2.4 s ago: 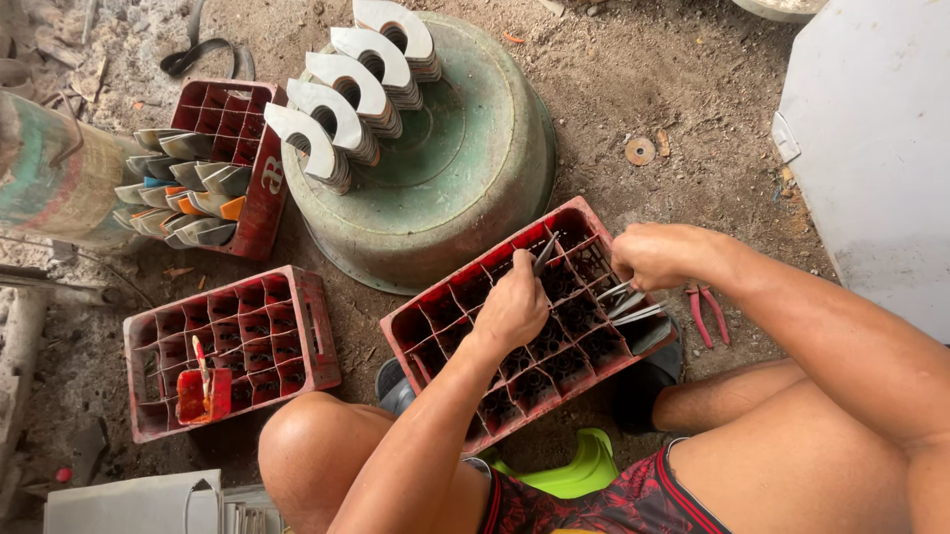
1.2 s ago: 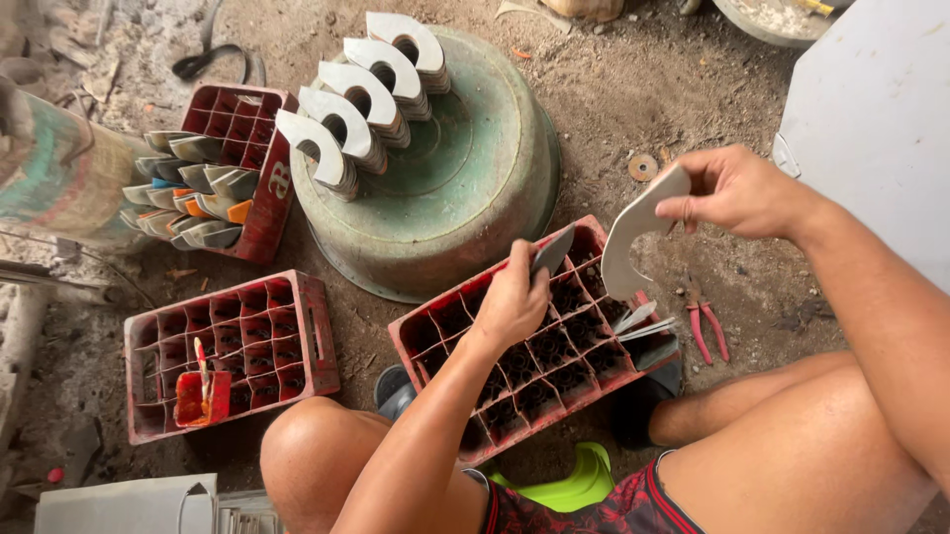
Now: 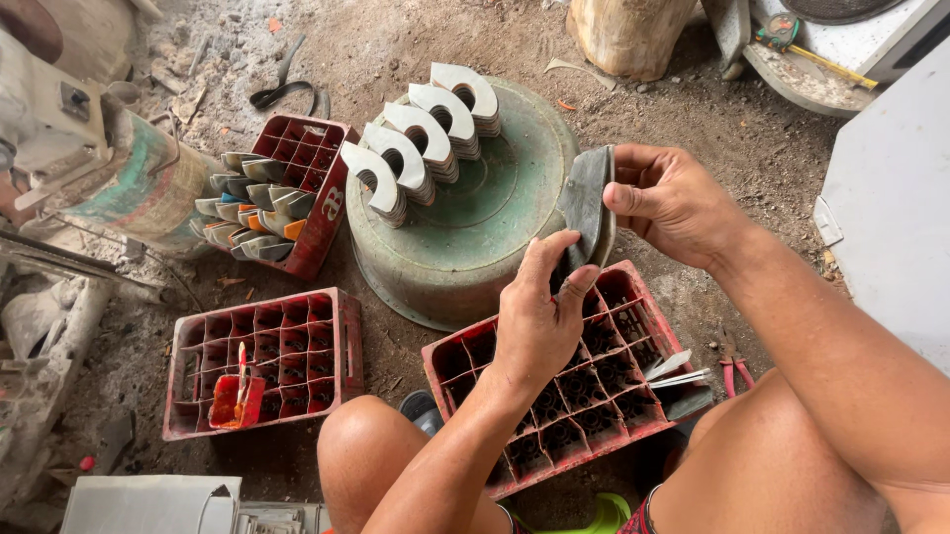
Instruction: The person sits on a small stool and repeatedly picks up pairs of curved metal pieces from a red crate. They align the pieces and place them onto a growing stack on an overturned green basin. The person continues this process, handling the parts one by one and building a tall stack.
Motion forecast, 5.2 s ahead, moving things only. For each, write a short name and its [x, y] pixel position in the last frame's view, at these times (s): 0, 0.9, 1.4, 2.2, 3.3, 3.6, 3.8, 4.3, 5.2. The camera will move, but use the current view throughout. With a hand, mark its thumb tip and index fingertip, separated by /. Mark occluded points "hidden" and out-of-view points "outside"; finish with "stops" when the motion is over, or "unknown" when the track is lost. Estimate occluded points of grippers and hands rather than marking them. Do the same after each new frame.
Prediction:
dark curved metal piece: [582, 215] [579, 219] [570, 220] [572, 227] [578, 241] [568, 237] [571, 247] [613, 262] [546, 255]
grey curved metal piece: [606, 215] [594, 219] [576, 220] [578, 227] [583, 241] [572, 237] [575, 248] [616, 262] [549, 255]
left hand: [592, 266]/[571, 233] [601, 269]/[578, 238] [584, 264]/[571, 236] [557, 248]/[575, 239] [586, 264]/[586, 246] [571, 263]/[580, 248] [572, 265]/[578, 250] [589, 266]/[608, 281] [560, 260]/[558, 268]
right hand: [612, 191]/[589, 168] [595, 200]/[573, 172] [580, 197]/[568, 157] [574, 228]/[572, 119] [583, 183]/[567, 161] [574, 254]/[566, 132] [564, 246]/[550, 153] [664, 111]/[628, 192] [599, 256]/[614, 253]

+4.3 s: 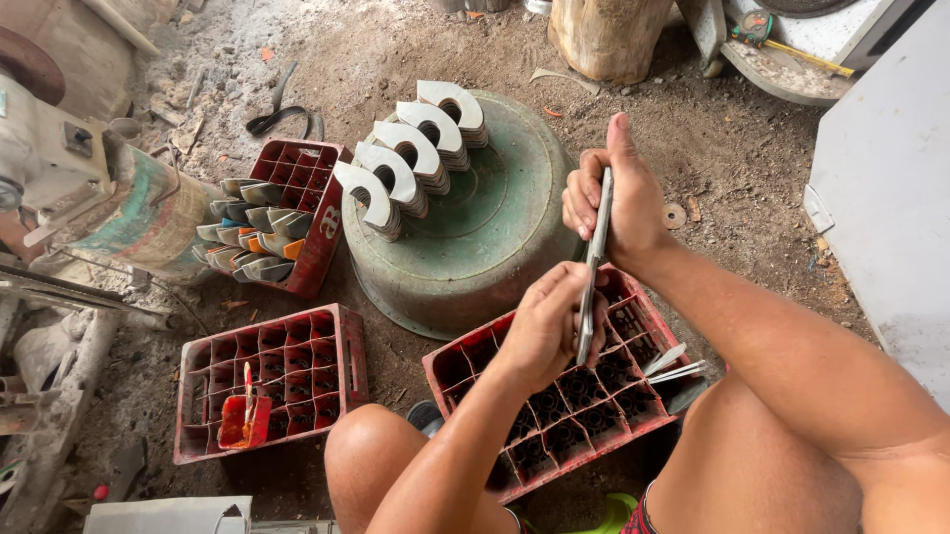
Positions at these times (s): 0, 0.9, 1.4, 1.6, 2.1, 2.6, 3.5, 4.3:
dark curved metal piece: [594, 264] [532, 262] [517, 249] [520, 253] [530, 256] [539, 243] [532, 264] [504, 257]
grey curved metal piece: [597, 264] [535, 262] [521, 250] [524, 253] [534, 256] [542, 243] [537, 264] [510, 257]
pale curved metal piece: [665, 359] [665, 359] [654, 337] [650, 336] [652, 342] [656, 278] [576, 250] [505, 216]
left hand: [572, 270]/[592, 283] [546, 266]/[545, 274] [531, 255]/[538, 259] [537, 258]/[542, 262] [546, 262]/[551, 266] [556, 265]/[560, 270] [552, 274]/[555, 259] [530, 269]/[511, 257]
right hand: [627, 117]/[601, 196] [586, 260]/[601, 255] [679, 330]/[659, 335] [671, 329]/[656, 329] [652, 333]/[649, 319] [656, 226]/[652, 232] [567, 162]/[547, 175] [555, 181]/[542, 170]

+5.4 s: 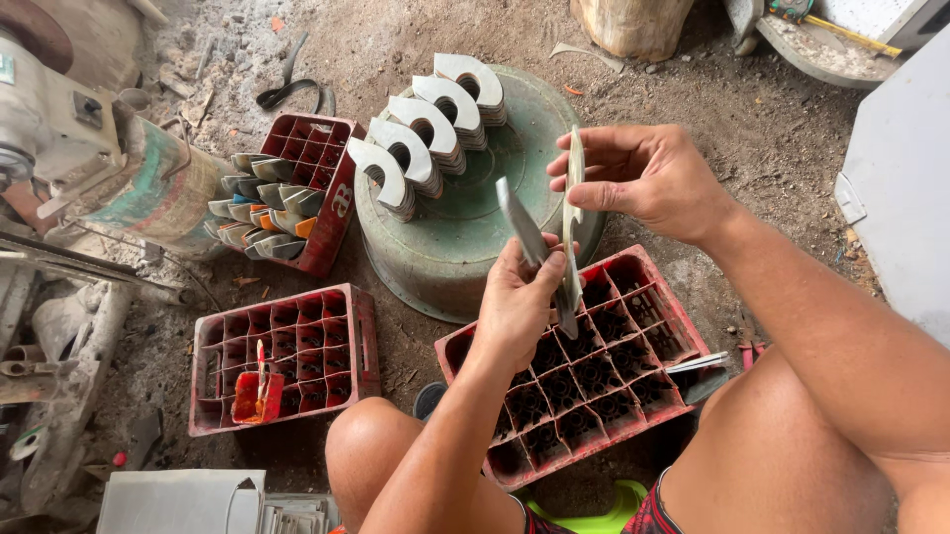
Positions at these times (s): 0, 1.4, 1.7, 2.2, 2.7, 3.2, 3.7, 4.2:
dark curved metal piece: [534, 249] [561, 243] [563, 247] [556, 251] [564, 264] [595, 270] [601, 274] [579, 239]
grey curved metal piece: [540, 249] [566, 243] [568, 247] [560, 251] [567, 264] [598, 270] [604, 275] hidden
pale curved metal piece: [572, 215] [572, 243] [574, 247] [565, 251] [572, 264] [603, 270] [607, 275] hidden
left hand: [559, 251]/[558, 239] [569, 250]/[566, 222] [578, 251]/[574, 225] [574, 255]/[578, 249] [580, 259]/[589, 265] [607, 271]/[612, 264] [571, 261]/[610, 302] [518, 233]/[585, 276]
right hand: [579, 193]/[562, 147] [571, 217]/[557, 175] [569, 219]/[555, 178] [568, 265]/[546, 146] [560, 267]/[535, 173] [628, 117]/[600, 196] [612, 116]/[596, 194] [631, 101]/[587, 168]

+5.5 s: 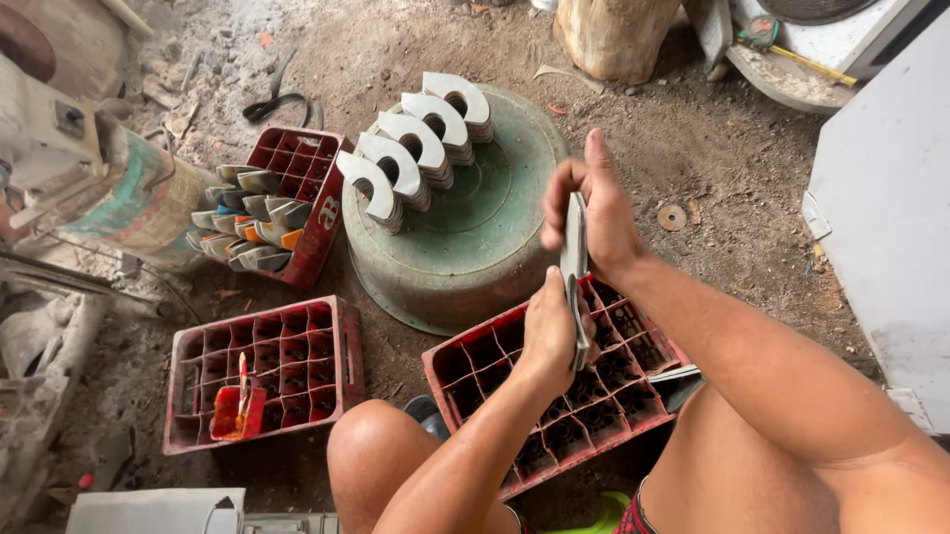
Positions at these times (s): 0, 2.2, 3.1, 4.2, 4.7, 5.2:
pale curved metal piece: [582, 279] [462, 88] stops
light grey curved metal piece: hidden hidden hidden [704, 384] [724, 375] [732, 317]
right hand: [608, 138]/[565, 196] [455, 116]/[462, 101] [742, 299]/[734, 291] [720, 397]/[735, 385] [724, 412]/[719, 397] [710, 416]/[718, 388]

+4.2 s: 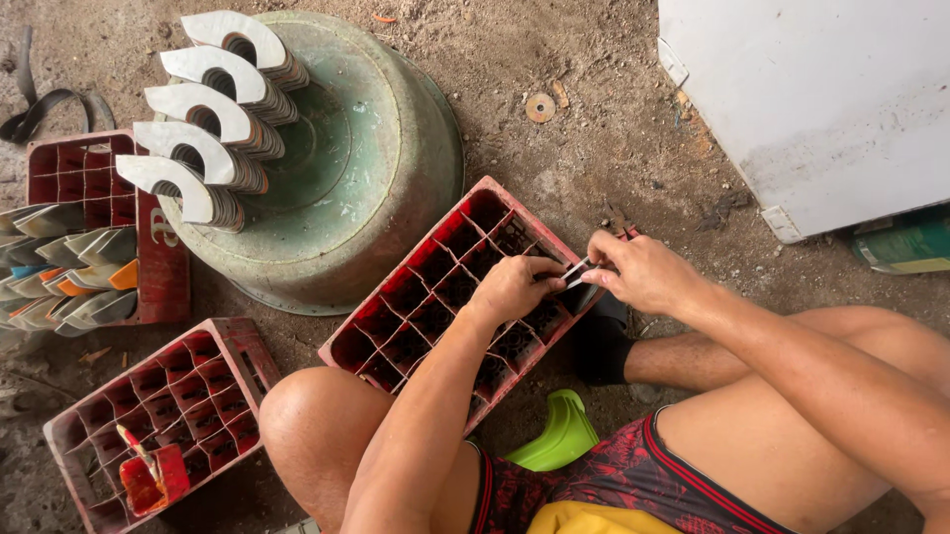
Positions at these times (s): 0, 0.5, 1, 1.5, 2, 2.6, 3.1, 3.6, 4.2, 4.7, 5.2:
light grey curved metal piece: [573, 273] [587, 258] [570, 203] [505, 201] [416, 234] [358, 268] [354, 298] [356, 309] [382, 274] [389, 265] [266, 248]
dark curved metal piece: [582, 283] [588, 283] [581, 285] [590, 249] [464, 217] [375, 241] [364, 293] [366, 304] [388, 272] [392, 264] [268, 245]
left hand: [560, 287]/[562, 271] [570, 280]/[563, 269] [567, 220]/[553, 220] [479, 191]/[498, 199] [379, 226]/[417, 224] [320, 263]/[363, 274] [322, 264]/[378, 286] [335, 269]/[399, 288] [394, 282]/[438, 265] [396, 272]/[427, 263] [299, 248]/[320, 231]
right hand: [586, 280]/[597, 263] [595, 291]/[591, 278] [589, 297]/[592, 268] [612, 222]/[605, 215] [472, 151]/[461, 152] [358, 226]/[341, 199] [335, 237]/[310, 186] [347, 302]/[263, 200] [371, 266]/[296, 159] [373, 255]/[306, 146] [366, 304]/[356, 275]

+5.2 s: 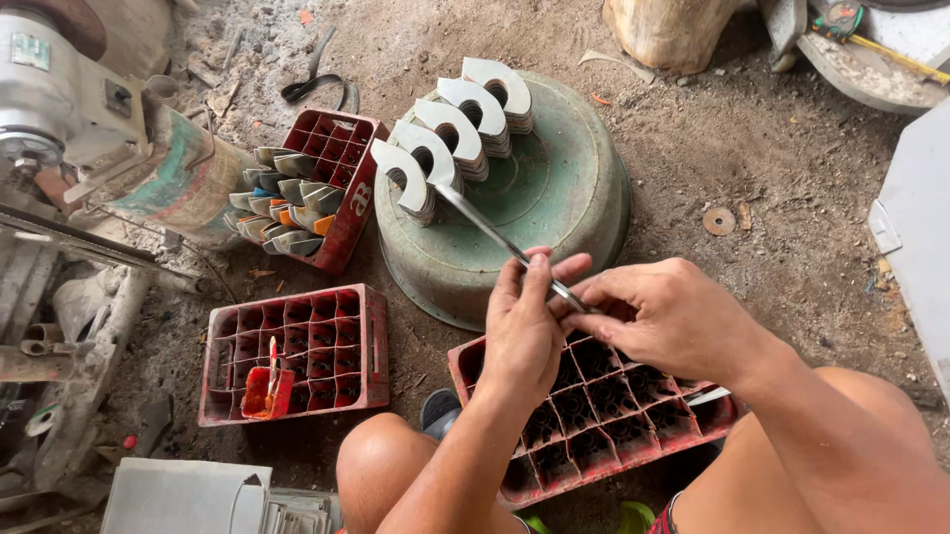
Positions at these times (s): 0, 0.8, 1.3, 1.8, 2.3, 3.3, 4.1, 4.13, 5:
light grey curved metal piece: [512, 249] [579, 281] [583, 279] [599, 275] [617, 275] [642, 316] [590, 308] [590, 308] [614, 309]
dark curved metal piece: [515, 248] [584, 278] [587, 276] [604, 274] [640, 253] [647, 316] [594, 309] [595, 310] [624, 311]
grey curved metal piece: [708, 396] [708, 396] [708, 396] [708, 396] [708, 396] hidden [715, 395] [717, 396] [800, 344]
left hand: [532, 259]/[545, 251] [592, 283]/[634, 290] [590, 277]/[632, 295] [613, 296]/[618, 289] [630, 307]/[625, 293] [621, 299]/[645, 337] [601, 308]/[613, 293] [602, 308]/[614, 294] [628, 310]/[645, 288]
right hand: [582, 329]/[580, 302] [615, 292]/[609, 206] [629, 331]/[591, 253] [629, 298]/[600, 225] [645, 266]/[615, 209] [662, 186]/[652, 255] [714, 404]/[723, 385] [717, 406]/[724, 386] [741, 302]/[736, 275]

